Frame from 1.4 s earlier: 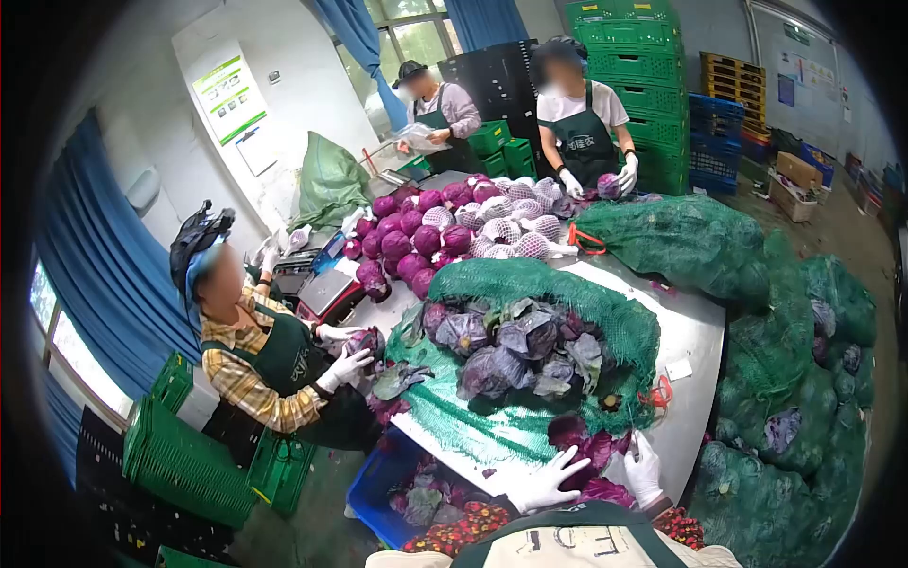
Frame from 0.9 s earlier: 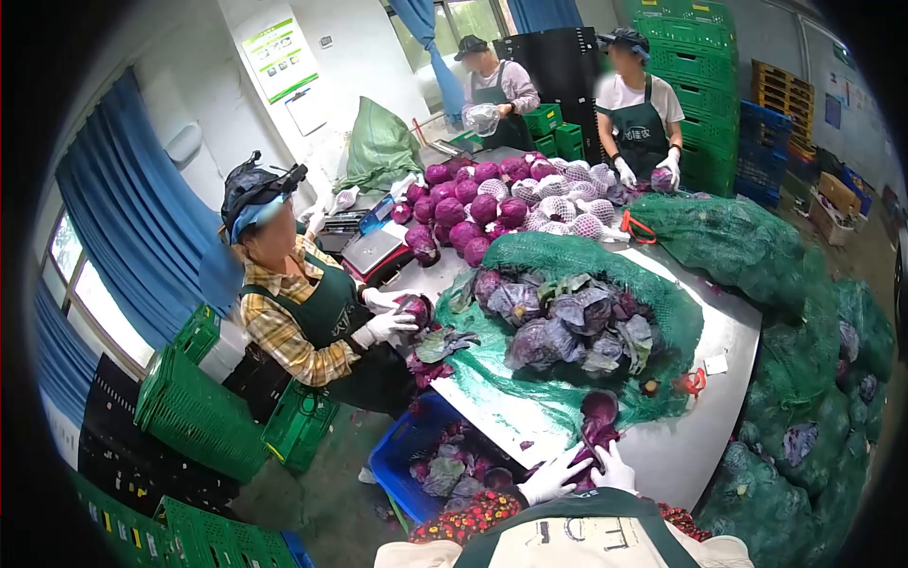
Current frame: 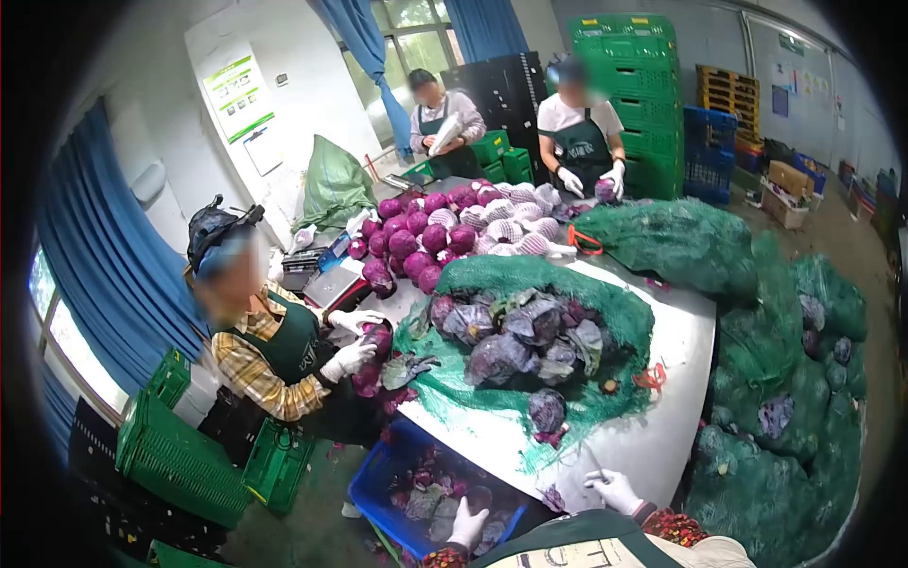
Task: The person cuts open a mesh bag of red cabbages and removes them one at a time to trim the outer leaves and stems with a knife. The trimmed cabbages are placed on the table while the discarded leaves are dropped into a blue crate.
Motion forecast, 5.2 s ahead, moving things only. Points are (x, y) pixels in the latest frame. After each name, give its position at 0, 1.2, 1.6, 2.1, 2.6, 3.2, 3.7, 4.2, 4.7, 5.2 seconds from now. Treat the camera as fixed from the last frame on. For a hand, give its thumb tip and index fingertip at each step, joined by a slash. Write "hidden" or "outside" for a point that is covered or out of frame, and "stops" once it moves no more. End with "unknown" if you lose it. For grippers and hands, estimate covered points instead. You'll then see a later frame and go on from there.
trimming knife: (594, 463) (627, 466) (620, 424) (649, 393) hidden hidden hidden hidden hidden hidden
red cabbage head: (556, 362) (556, 362) (558, 358) (590, 392) (608, 448) (591, 449) (594, 443) (593, 442) (584, 451) (577, 448)
crumpled gray-purple cabbage leaf: hidden hidden hidden hidden hidden (566, 452) (543, 449) (475, 461) (483, 504) (483, 504)
left hand: (486, 510)/(466, 498) (561, 398)/(536, 376) (554, 342)/(559, 352) (594, 402)/(581, 369) (597, 467)/(605, 435) (559, 462)/(570, 441) (537, 467)/(539, 446) (477, 478)/(466, 458) (586, 464)/(583, 431) (576, 470)/(563, 432)
right hand: (593, 484)/(588, 476) (625, 496)/(615, 494) (615, 456)/(607, 452) (635, 412)/(635, 401) (616, 455)/(627, 430) (592, 450)/(604, 425) (592, 448)/(606, 427) (592, 440)/(607, 420) (594, 454)/(596, 436) (596, 450)/(599, 427)

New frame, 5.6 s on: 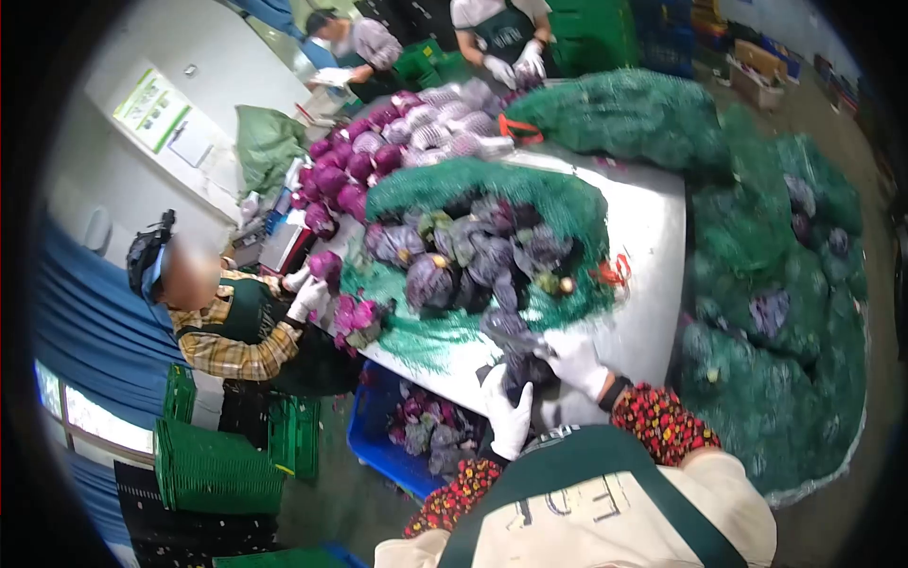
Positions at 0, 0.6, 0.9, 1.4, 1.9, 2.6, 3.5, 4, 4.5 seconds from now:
trimming knife: hidden (585, 267) (626, 287) (557, 366) (574, 356) hidden (531, 337) (534, 324) (543, 313)
red cabbage head: (522, 375) (563, 359) (555, 370) (543, 363) (548, 360) (517, 379) (539, 362) (545, 362) (547, 362)
broad blue-purple cabbage leaf: hidden (580, 319) (613, 324) (624, 328) stops
greenish-purple cabbage leaf: hidden hidden hidden hidden hidden (554, 343) (559, 325) hidden hidden
left hand: (527, 384)/(503, 365) (574, 375)/(555, 337) (556, 394)/(548, 345) (554, 375)/(522, 342) (562, 372)/(535, 337) (516, 385)/(493, 359) (545, 377)/(532, 334) (550, 364)/(534, 333) (554, 373)/(540, 333)
right hand: (538, 354)/(542, 344) (586, 292)/(597, 292) (629, 305)/(640, 302) (580, 383)/(584, 372) (584, 370)/(588, 361) (568, 375)/(576, 371) (547, 361)/(542, 340) (551, 337)/(558, 333) (560, 326)/(562, 335)

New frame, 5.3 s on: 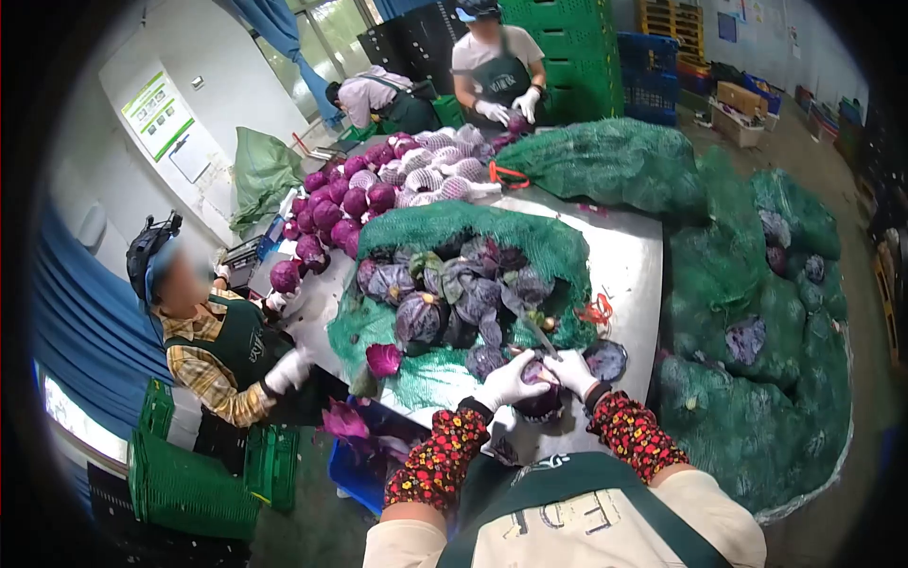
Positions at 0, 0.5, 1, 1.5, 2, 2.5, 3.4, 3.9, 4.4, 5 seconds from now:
trimming knife: (542, 337) (551, 345) (515, 380) (549, 368) (512, 383) (530, 383) (530, 388) (515, 395) (550, 354) (503, 405)
red cabbage head: (536, 389) (531, 418) (518, 414) (511, 410) (511, 402) (490, 395) (515, 405) (522, 400) (527, 410) (518, 407)
dark purple cabbage leaf: hidden (537, 371) (555, 361) (555, 361) (555, 361) (555, 361) (555, 361) (555, 361) hidden hidden
left hand: (546, 389)/(534, 354) (536, 441)/(533, 399) (522, 438)/(507, 394) (513, 430)/(487, 390) (521, 421)/(485, 375) (492, 399)/(476, 379) (531, 422)/(500, 386) (536, 420)/(507, 384) (533, 437)/(515, 384) (530, 434)/(505, 383)
right hand: (544, 360)/(548, 366) (547, 367)/(553, 380) (520, 404)/(535, 384) (557, 388)/(563, 381) (522, 409)/(525, 382) (538, 409)/(540, 410) (539, 404)/(543, 391) (541, 409)/(540, 382) (561, 365)/(565, 369) (531, 414)/(527, 373)

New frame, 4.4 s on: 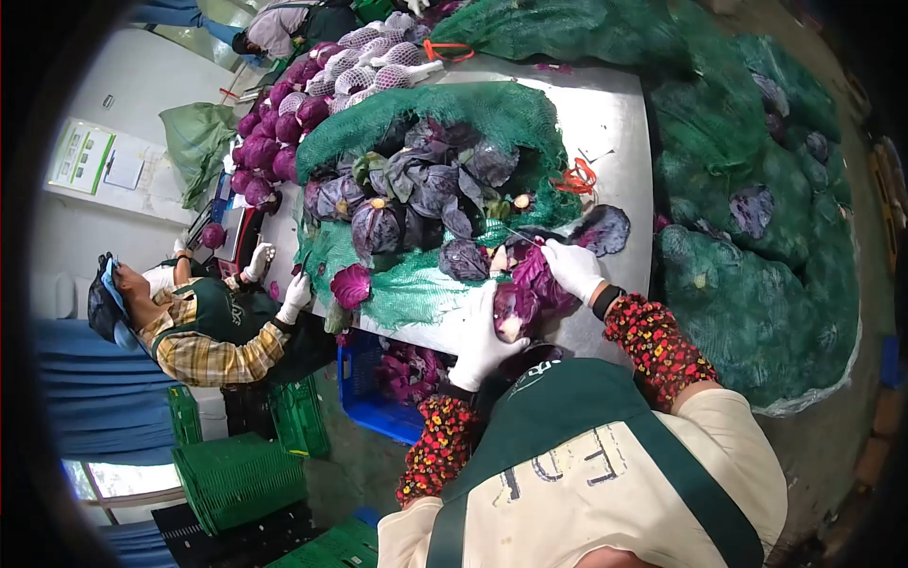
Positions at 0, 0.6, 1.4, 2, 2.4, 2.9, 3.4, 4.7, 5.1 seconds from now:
trimming knife: (529, 237) (482, 310) (534, 227) (525, 242) (518, 253) (524, 247) (494, 265) (512, 230) (521, 237)
red cabbage head: (512, 310) (500, 308) (509, 312) (504, 284) (517, 297) (523, 293) (511, 312) (523, 294) (512, 311)
left hand: (524, 340)/(492, 282) (521, 337)/(481, 282) (508, 347)/(489, 283) (527, 298)/(477, 263) (535, 324)/(496, 270) (532, 326)/(504, 276) (517, 346)/(500, 294) (532, 329)/(512, 281) (523, 349)/(497, 304)
right hand: (544, 249)/(550, 252) (516, 315)/(503, 268) (552, 239)/(551, 242) (526, 293)/(521, 261) (542, 273)/(532, 268) (535, 258)/(544, 256) (504, 282)/(512, 274) (521, 255)/(528, 246) (520, 269)/(529, 258)

